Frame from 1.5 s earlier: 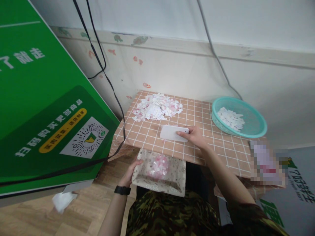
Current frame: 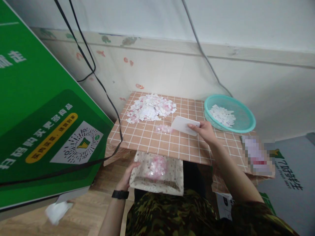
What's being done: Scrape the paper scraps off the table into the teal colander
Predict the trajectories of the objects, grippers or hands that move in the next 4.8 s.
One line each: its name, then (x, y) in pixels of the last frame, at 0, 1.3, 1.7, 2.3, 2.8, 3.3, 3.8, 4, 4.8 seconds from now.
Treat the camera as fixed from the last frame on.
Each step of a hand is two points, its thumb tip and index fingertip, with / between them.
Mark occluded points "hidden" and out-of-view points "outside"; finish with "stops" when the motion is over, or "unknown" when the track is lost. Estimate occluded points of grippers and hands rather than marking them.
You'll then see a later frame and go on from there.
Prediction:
white plastic scraper card: (186, 126) (179, 138) (176, 144) (192, 137) (186, 129) (183, 135) (177, 137) (175, 135) (180, 133)
right hand: (190, 126)/(190, 128) (184, 140)/(184, 143) (182, 145)/(181, 147) (198, 138)/(196, 140) (191, 130)/(190, 133) (187, 136)/(188, 138) (183, 137)/(183, 140) (180, 135)/(180, 138) (185, 135)/(184, 137)

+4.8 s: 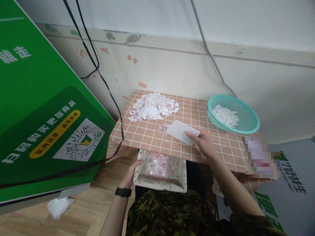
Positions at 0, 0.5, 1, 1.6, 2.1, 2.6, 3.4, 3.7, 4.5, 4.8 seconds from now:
white plastic scraper card: (183, 132) (182, 133) (185, 138) (176, 135) (176, 134) (188, 138) (185, 134) (185, 137) (187, 138) (180, 138)
right hand: (188, 134)/(187, 136) (188, 133)/(186, 134) (190, 139)/(189, 141) (183, 135)/(185, 139) (180, 134)/(183, 139) (193, 138)/(198, 143) (190, 135)/(191, 140) (190, 137)/(192, 142) (191, 138)/(192, 142) (186, 139)/(185, 142)

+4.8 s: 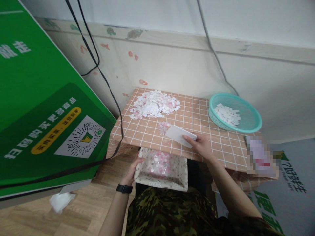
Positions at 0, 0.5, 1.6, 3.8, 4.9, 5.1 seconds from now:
white plastic scraper card: (181, 136) (177, 136) (187, 124) (187, 137) (181, 136) (176, 138)
right hand: (186, 137)/(186, 141) (182, 137)/(186, 142) (192, 126)/(191, 128) (192, 138)/(193, 141) (186, 136)/(185, 138) (182, 140)/(182, 143)

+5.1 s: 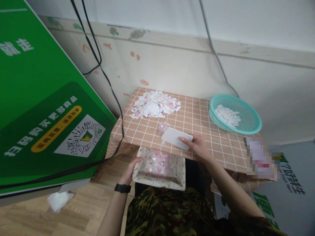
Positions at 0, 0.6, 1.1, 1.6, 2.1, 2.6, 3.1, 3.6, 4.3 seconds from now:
white plastic scraper card: (177, 138) (181, 127) (181, 130) (184, 130) (176, 140) (178, 133) (177, 133) (171, 133) (175, 132)
right hand: (182, 140)/(182, 144) (187, 127)/(189, 131) (187, 131)/(187, 133) (188, 132)/(189, 135) (182, 140)/(184, 144) (183, 132)/(184, 136) (181, 132)/(182, 136) (177, 133)/(179, 136) (178, 132)/(183, 137)

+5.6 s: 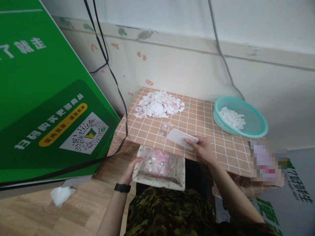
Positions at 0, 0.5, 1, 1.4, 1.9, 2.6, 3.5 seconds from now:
white plastic scraper card: (182, 139) (173, 135) (176, 141) (167, 139) (183, 121) (191, 124) hidden
right hand: (187, 141)/(188, 145) (178, 136)/(180, 141) (181, 142)/(180, 146) (170, 144)/(167, 143) (187, 121)/(186, 123) (196, 124)/(194, 125) unknown

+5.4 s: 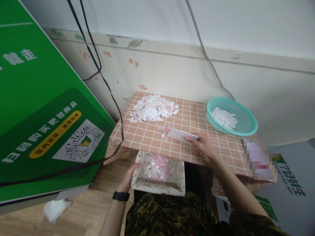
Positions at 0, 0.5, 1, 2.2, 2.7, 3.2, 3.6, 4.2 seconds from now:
white plastic scraper card: hidden (181, 140) (177, 145) (175, 132) (168, 138) (182, 124) (182, 130) (179, 133)

